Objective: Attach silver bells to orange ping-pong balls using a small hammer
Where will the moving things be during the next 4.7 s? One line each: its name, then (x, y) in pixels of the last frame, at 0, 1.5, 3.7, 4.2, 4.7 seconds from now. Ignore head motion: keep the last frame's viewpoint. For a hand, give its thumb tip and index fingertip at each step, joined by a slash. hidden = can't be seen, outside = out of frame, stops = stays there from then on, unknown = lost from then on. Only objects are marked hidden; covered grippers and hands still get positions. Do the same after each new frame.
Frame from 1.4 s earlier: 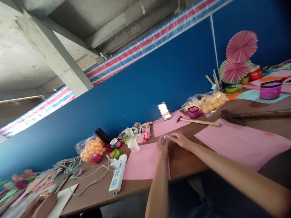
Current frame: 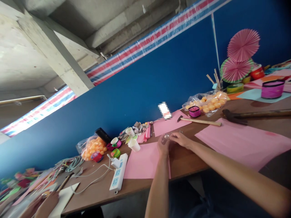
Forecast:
right hand: (169, 138)/(170, 140) (169, 138)/(171, 140) (169, 137)/(166, 135) stops

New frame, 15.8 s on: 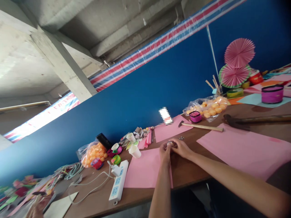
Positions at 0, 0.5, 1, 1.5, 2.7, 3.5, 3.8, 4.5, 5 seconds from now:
left hand: (170, 143)/(170, 142) (170, 143)/(170, 142) (170, 143)/(170, 142) (170, 143)/(170, 142) (168, 143)/(163, 139) (168, 142)/(163, 139) (171, 143)/(172, 141) (169, 143)/(168, 138) (169, 143)/(169, 139)
right hand: (171, 146)/(169, 142) (170, 146)/(169, 142) (170, 146)/(169, 142) (171, 146)/(169, 142) (172, 146)/(170, 142) (172, 147)/(169, 141) (172, 147)/(168, 140) (172, 140)/(168, 137) (170, 144)/(167, 139)

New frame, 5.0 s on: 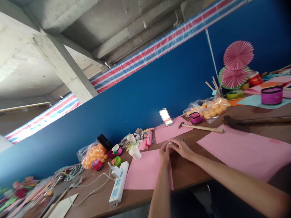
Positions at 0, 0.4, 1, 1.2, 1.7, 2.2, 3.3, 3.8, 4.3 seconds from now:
left hand: (169, 144)/(170, 141) (169, 144)/(168, 140) (169, 145)/(169, 142) (170, 145)/(168, 143) (169, 144)/(168, 140) (170, 144)/(170, 140) (165, 145)/(165, 143) stops
right hand: (170, 145)/(167, 140) (171, 146)/(167, 139) (171, 147)/(168, 141) (171, 148)/(168, 142) (172, 147)/(169, 140) (172, 148)/(169, 142) (176, 142)/(174, 144) (172, 140)/(170, 141) (171, 142)/(170, 143)

